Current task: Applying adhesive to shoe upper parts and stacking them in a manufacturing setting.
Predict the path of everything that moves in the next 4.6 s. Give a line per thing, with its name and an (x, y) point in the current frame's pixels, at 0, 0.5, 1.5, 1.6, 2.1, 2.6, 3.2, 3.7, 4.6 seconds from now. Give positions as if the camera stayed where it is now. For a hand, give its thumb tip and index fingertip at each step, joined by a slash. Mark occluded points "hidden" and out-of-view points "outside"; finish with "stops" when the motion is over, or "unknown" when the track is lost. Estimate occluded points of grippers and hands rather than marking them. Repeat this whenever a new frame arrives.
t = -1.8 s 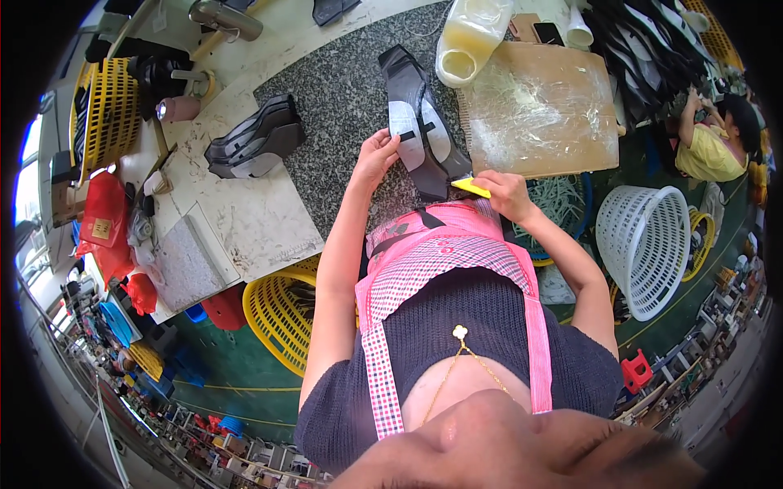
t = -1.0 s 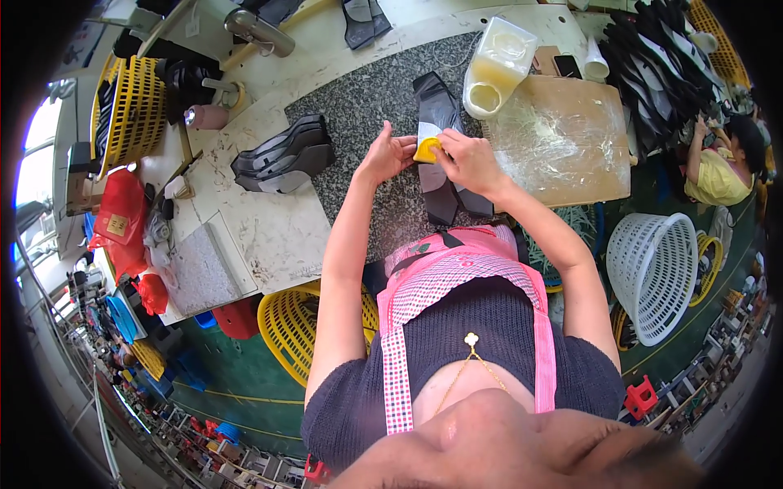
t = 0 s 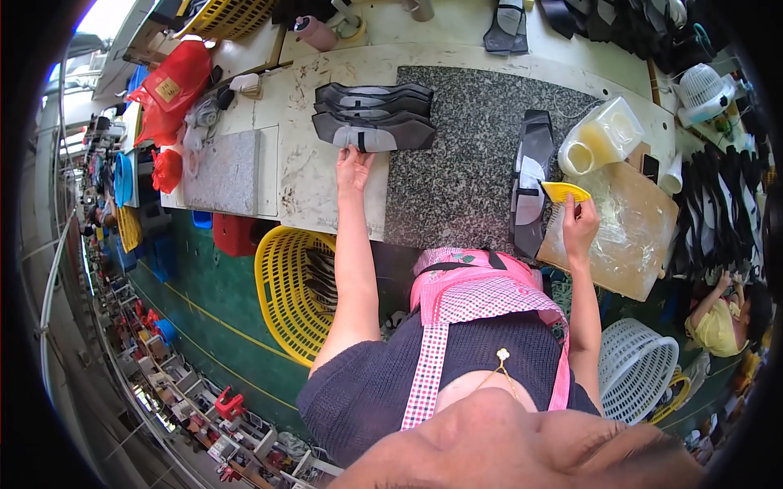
yellow glue brush: (565, 192) (594, 164) (565, 150) (556, 151) (562, 170) (553, 212) (554, 244) (575, 234) (568, 220)
left hand: (356, 145)/(353, 142) (380, 149)/(369, 139) (513, 194)/(503, 184) (512, 194)/(503, 184) (514, 193)/(505, 183) (510, 189)/(503, 179) (509, 185)/(504, 174) (524, 184)/(520, 176) (523, 172)/(514, 162)
right hand: (575, 199)/(576, 202) (605, 175)/(605, 177) (569, 160)/(569, 159) (566, 158)/(568, 159) (569, 182)/(570, 184) (564, 220)/(565, 218) (560, 259)/(559, 249) (582, 246)/(583, 241) (572, 229)/(573, 227)

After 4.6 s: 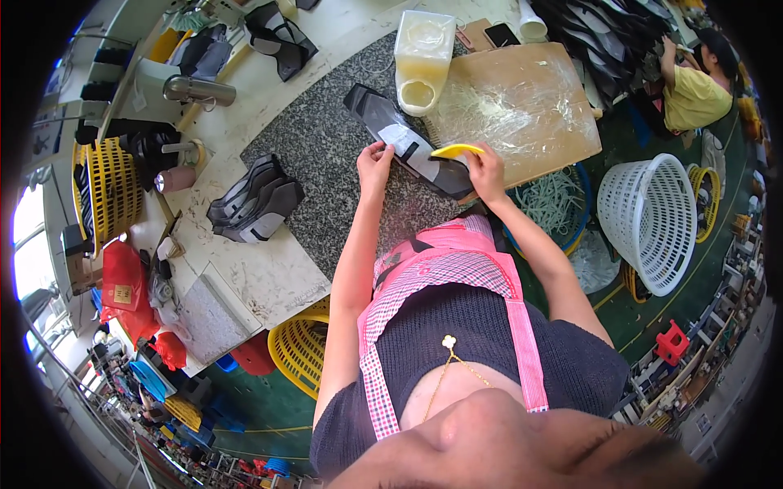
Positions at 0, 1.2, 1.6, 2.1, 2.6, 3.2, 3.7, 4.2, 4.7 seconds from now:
yellow glue brush: (456, 150) (414, 113) (408, 131) (410, 130) (430, 98) (428, 90) stops
black and grey shoe upper piece: (410, 150) (410, 162) (421, 179) (277, 240) (273, 237) (267, 232) (260, 236) stops
black and grey shoe upper piece: hidden hidden hidden hidden hidden hidden (266, 42) (276, 38) (323, 209)
left hand: (391, 147)/(382, 144) (394, 155)/(394, 156) (414, 185)/(404, 176) (272, 252)/(266, 250) (266, 255)/(258, 255) (281, 225)/(245, 248) (286, 92)/(268, 96) (310, 46)/(291, 55) (327, 217)/(330, 190)
right hand: (467, 154)/(467, 150) (432, 114)/(438, 116) (424, 128)/(422, 126) (434, 120)/(433, 116) (449, 99)/(459, 105) (463, 93)/(472, 90) (462, 133)/(455, 136) (440, 141)/(435, 143) (378, 188)/(311, 159)

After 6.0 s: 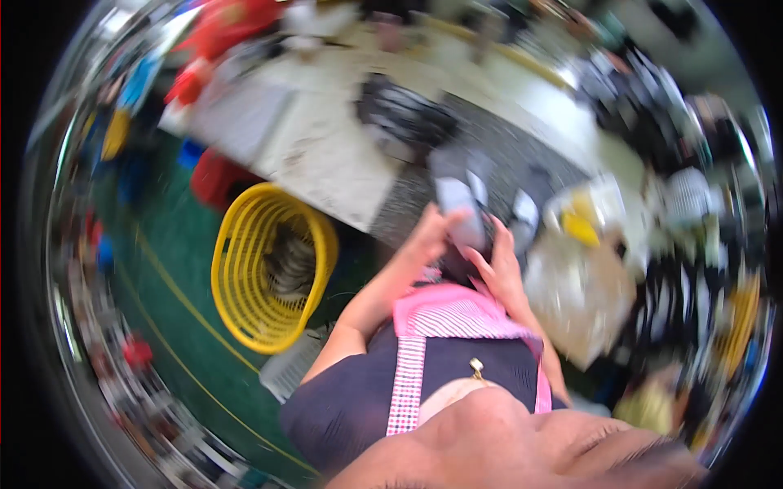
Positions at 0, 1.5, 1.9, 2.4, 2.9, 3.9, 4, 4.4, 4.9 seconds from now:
yellow glue brush: (580, 226) (539, 181) (539, 174) (583, 229) (540, 205) (531, 264) (534, 240) (540, 202) (538, 218)
black and grey shoe upper piece: (459, 210) (501, 221) (501, 222) (500, 220) (496, 221) (495, 220) (497, 222) (501, 216) (501, 228)
black and grey shoe upper piece: (478, 196) (531, 207) stops
left hand: (469, 212)/(473, 207) (505, 227)/(483, 196) (504, 231)/(484, 202) (493, 219)/(487, 201) (489, 211)/(485, 198) (486, 208)/(487, 194) (486, 205)/(488, 195) (483, 181)/(491, 190) (499, 220)/(495, 211)
right hand: (475, 250)/(499, 219) (539, 191)/(537, 187) (539, 182)/(536, 184) (581, 237)/(580, 236) (540, 213)/(537, 213) (529, 272)/(529, 263) (528, 251)/(530, 241) (535, 213)/(536, 205) (547, 215)/(546, 224)

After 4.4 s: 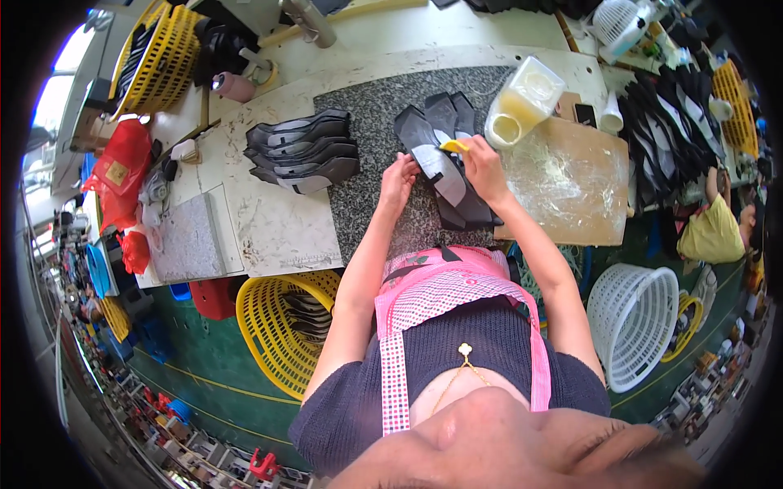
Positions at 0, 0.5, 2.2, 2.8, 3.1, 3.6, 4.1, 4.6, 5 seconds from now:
yellow glue brush: (455, 145) (473, 153) (524, 148) (468, 115) (470, 124) (476, 160) (479, 210) (478, 209) (442, 182)
black and grey shoe upper piece: (438, 175) (446, 186) (300, 204) (306, 199) stops
black and grey shoe upper piece: (447, 141) (447, 141) (447, 141) (447, 141) (444, 168) (447, 168) (442, 169) stops
left hand: (400, 156)/(414, 157) (440, 178)/(432, 173) (289, 218)/(278, 215) (428, 178)/(421, 164) (435, 174)/(425, 161) (431, 174)/(425, 160) (427, 172)/(421, 159) (425, 168)/(422, 156) (413, 147)/(425, 153)
right hand: (462, 154)/(458, 146) (477, 144)/(483, 151) (530, 152)/(528, 152) (474, 122)/(472, 118) (475, 127)/(473, 126) (484, 164)/(483, 168) (490, 210)/(487, 206) (488, 214)/(482, 206) (456, 179)/(451, 173)

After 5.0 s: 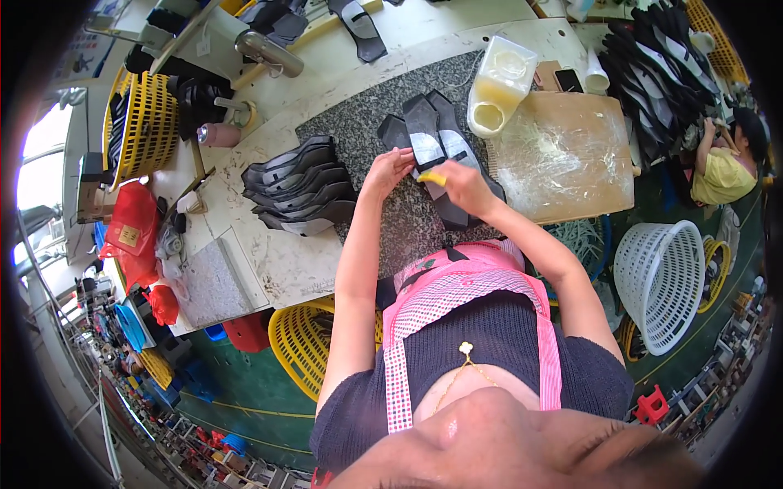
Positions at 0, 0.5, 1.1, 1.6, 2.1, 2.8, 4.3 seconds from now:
yellow glue brush: (433, 178) (458, 124) (473, 136) (502, 135) (515, 118) (515, 127) (490, 167)
black and grey shoe upper piece: (429, 160) (436, 166) (322, 250) (306, 237) stops
black and grey shoe upper piece: (399, 139) (399, 139) (399, 139) (399, 139) (431, 177) (454, 164) (431, 180)
left hand: (399, 148)/(413, 151) (424, 161)/(424, 163) (322, 256)/(319, 253) (311, 249)/(301, 247) (428, 178)/(424, 172) (454, 170)/(441, 165) (431, 189)/(420, 181)
right hand: (447, 172)/(441, 167) (465, 126)/(465, 126) (479, 135)/(480, 136) (508, 135)/(507, 136) (522, 120)/(519, 120) (522, 122)/(516, 131) (496, 165)/(490, 163)

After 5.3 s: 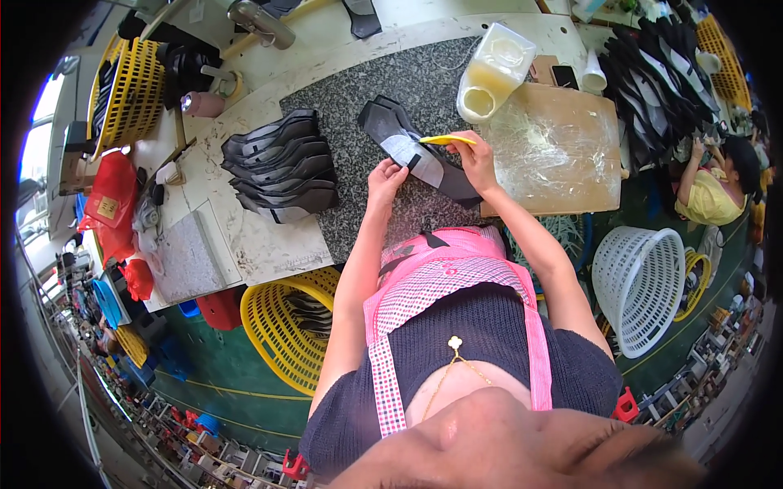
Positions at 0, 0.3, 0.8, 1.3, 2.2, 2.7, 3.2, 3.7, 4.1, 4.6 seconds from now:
yellow glue brush: (447, 141) (447, 143) (421, 179) (419, 132) (490, 106) (484, 114) (413, 116) (442, 123) (480, 136) (506, 174)
black and grey shoe upper piece: (446, 140) (446, 140) (446, 140) (446, 140) (446, 140) (423, 163) (424, 165) (424, 163) (420, 156) (464, 157)
black and grey shoe upper piece: (414, 160) (415, 161) (414, 158) (415, 175) (287, 227) stops
left hand: (408, 169)/(402, 158) (409, 169)/(404, 159) (378, 146)/(400, 148) (409, 180)/(406, 165) (279, 241)/(270, 238) (418, 170)/(402, 165) (425, 169)/(404, 166) (423, 167)/(407, 163) (417, 163)/(415, 151) (458, 172)/(451, 155)
right hand: (457, 144)/(453, 141) (459, 147)/(453, 144) (438, 174)/(426, 169) (428, 128)/(428, 125) (499, 108)/(498, 110) (489, 111)/(484, 117) (422, 111)/(416, 107) (449, 123)/(448, 125) (487, 140)/(483, 138) (525, 182)/(520, 173)

